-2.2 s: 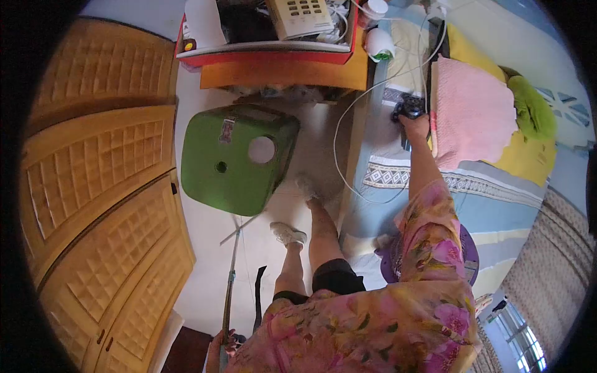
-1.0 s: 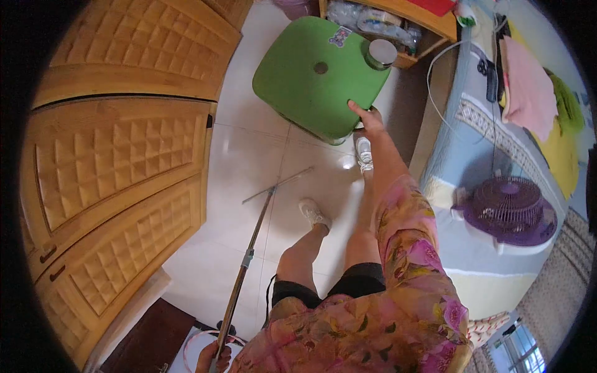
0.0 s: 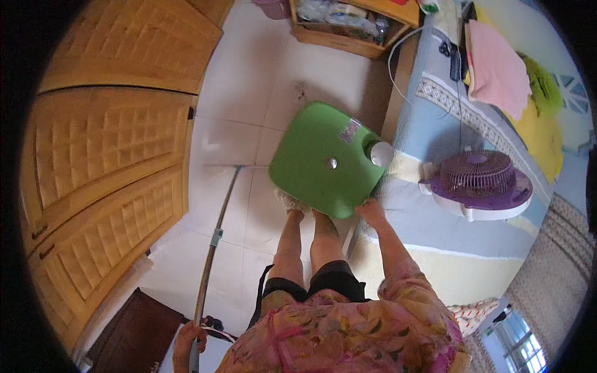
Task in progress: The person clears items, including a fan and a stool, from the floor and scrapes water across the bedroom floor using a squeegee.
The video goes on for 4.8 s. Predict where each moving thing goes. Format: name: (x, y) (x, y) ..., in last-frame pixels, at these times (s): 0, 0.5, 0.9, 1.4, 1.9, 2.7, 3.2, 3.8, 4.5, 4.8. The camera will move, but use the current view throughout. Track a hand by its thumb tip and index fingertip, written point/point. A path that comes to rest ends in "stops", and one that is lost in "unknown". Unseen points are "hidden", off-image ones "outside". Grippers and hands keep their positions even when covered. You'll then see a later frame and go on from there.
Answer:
long-handled floor squeegee: (216, 239) (230, 139) (261, 85) (209, 151) (218, 122) (206, 138) (182, 74) (213, 103) (201, 82) (224, 118)
green plastic stool: (328, 161) (335, 150) stops
left hand: (200, 328)/(204, 322) (208, 226)/(216, 221) (237, 130)/(243, 140) (178, 232)/(186, 234) (188, 180)/(192, 185) (191, 210)/(202, 206) (159, 131)/(173, 132) (204, 171)/(210, 170) (184, 143)/(202, 143) (222, 196)/(230, 199)
right hand: (358, 208)/(362, 200) (215, 177)/(219, 179) (269, 103)/(266, 112) (203, 188)/(207, 197) (223, 164)/(226, 155) (212, 182)/(216, 173) (194, 82)/(199, 90) (223, 156)/(226, 147) (208, 101)/(214, 109) (239, 163)/(240, 157)

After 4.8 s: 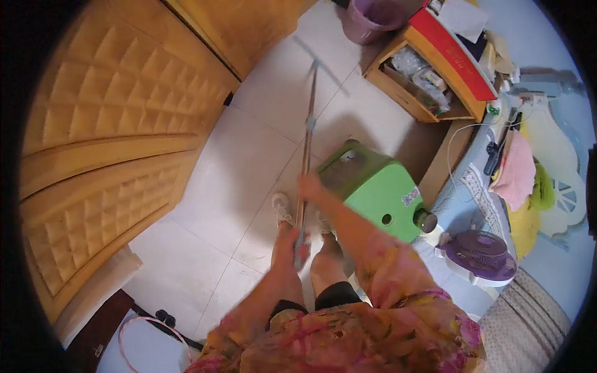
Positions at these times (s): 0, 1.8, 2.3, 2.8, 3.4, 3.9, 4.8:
long-handled floor squeegee: (309, 138) (256, 261) (243, 318) (252, 316) (259, 318) (255, 309) (250, 282)
green plastic stool: (375, 191) (375, 191) (375, 191) (375, 191) (368, 191) (368, 195) (321, 62)
left hand: (294, 229)/(302, 234) (273, 339)/(280, 335) outside/(270, 371) outside outside/(285, 372) (281, 372)/(287, 372) (298, 356)/(304, 357)
right hand: (299, 188)/(300, 183) (268, 287)/(272, 282) (254, 334)/(259, 337) (258, 341)/(267, 338) (377, 238)/(387, 227) (370, 236)/(383, 227) (306, 60)/(323, 55)

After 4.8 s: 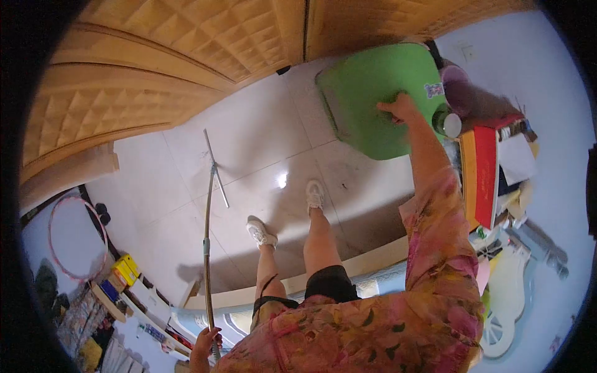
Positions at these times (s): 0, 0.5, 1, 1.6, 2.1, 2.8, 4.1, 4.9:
long-handled floor squeegee: (207, 245) (213, 240) (206, 262) (314, 274) (324, 253) (347, 263) (251, 280) (162, 285)
green plastic stool: (382, 101) (381, 86) (364, 109) stops
left hand: (217, 329)/(220, 331) (227, 324)/(230, 327) (196, 347)/(198, 351) (251, 318)/(251, 320) (274, 304)/(279, 305) (299, 313)/(303, 315) (209, 319)/(216, 322) (147, 331)/(153, 331)
right hand: (378, 106)/(393, 111) (382, 80)/(394, 86) (277, 231)/(276, 228) (289, 272)/(281, 274) (300, 255)/(301, 254) (334, 256)/(327, 257) (243, 274)/(240, 276) (158, 286)/(160, 286)

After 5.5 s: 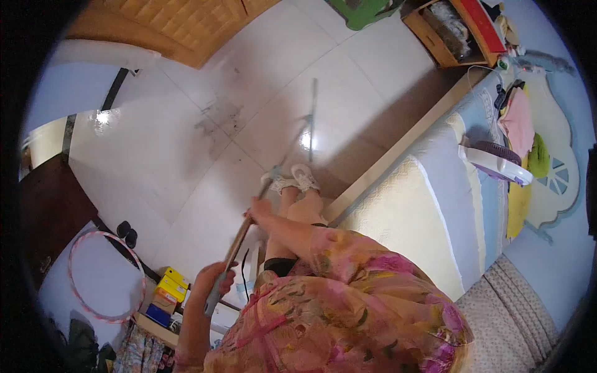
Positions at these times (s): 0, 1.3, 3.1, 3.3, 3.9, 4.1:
long-handled floor squeegee: (271, 180) (368, 70) (378, 71) (413, 43) (400, 64) (362, 79)
left hand: (226, 263)/(236, 265) (358, 123)/(359, 139) (380, 108)/(388, 123) (402, 61)/(410, 75) (384, 104)/(390, 111) (346, 145)/(347, 153)
right hand: (252, 196)/(253, 202) (348, 91)/(344, 101) (352, 106)/(354, 112) (398, 62)/(399, 67) (380, 88)/(382, 92) (339, 111)/(339, 118)

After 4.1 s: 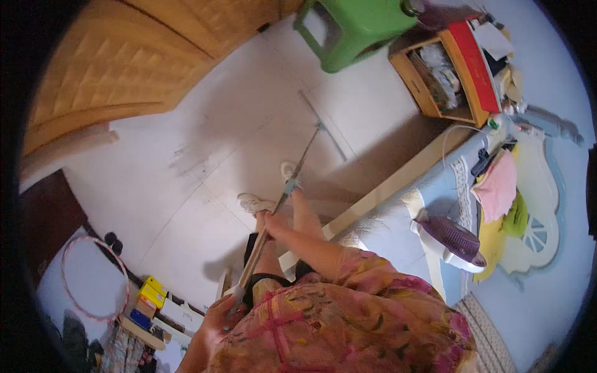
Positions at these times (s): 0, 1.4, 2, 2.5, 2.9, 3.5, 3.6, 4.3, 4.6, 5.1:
long-handled floor squeegee: (286, 191) (171, 235) (138, 252) (182, 181) (160, 211) (137, 211) (132, 202) (120, 190) (95, 188) (104, 180)
left hand: (233, 296)/(240, 293) (174, 310)/(182, 305) (147, 311)/(151, 305) (169, 242)/(178, 240) (151, 290)/(159, 284) (157, 275)/(160, 269) (153, 262)/(156, 258) (132, 232)/(135, 233) (99, 200)/(102, 199) (108, 187)/(116, 187)
right hand: (267, 213)/(269, 215) (185, 241)/(190, 244) (153, 256)/(156, 257) (206, 177)/(208, 181) (177, 228)/(180, 232) (160, 220)/(166, 218) (156, 207)/(161, 208) (145, 185)/(147, 186) (113, 181)/(114, 182) (124, 174)/(125, 174)

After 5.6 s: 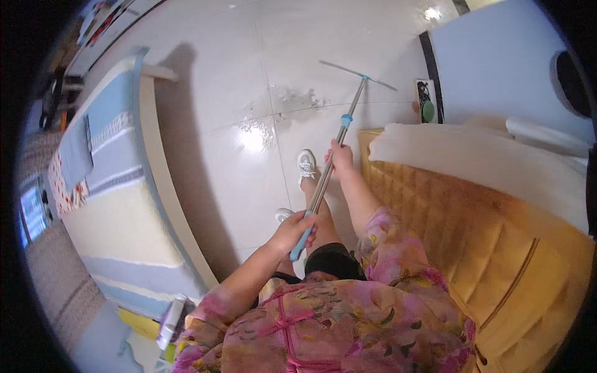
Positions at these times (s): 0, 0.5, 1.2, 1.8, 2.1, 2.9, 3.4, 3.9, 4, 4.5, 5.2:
long-handled floor squeegee: (343, 129) (256, 255) (286, 168) (284, 152) (222, 248) (213, 176) (167, 231) (228, 61) (250, 46) (232, 108) (156, 192)
left hand: (309, 223)/(309, 229) (240, 347)/(245, 342) (262, 277)/(271, 273) (275, 253)/(274, 238) (229, 353)/(228, 345) (199, 277)/(198, 264) (158, 324)/(155, 316) (173, 148)/(175, 139) (193, 129)/(195, 121) (160, 218)/(165, 209) (127, 289)/(129, 281)
right hand: (330, 146)/(327, 153) (248, 277)/(255, 281) (281, 191)/(283, 200) (291, 160)/(292, 168) (227, 276)/(232, 278) (223, 185)/(225, 193) (167, 256)/(172, 258) (225, 86)/(225, 92) (243, 75)/(244, 82) (215, 146)/(217, 153) (153, 227)/(156, 232)

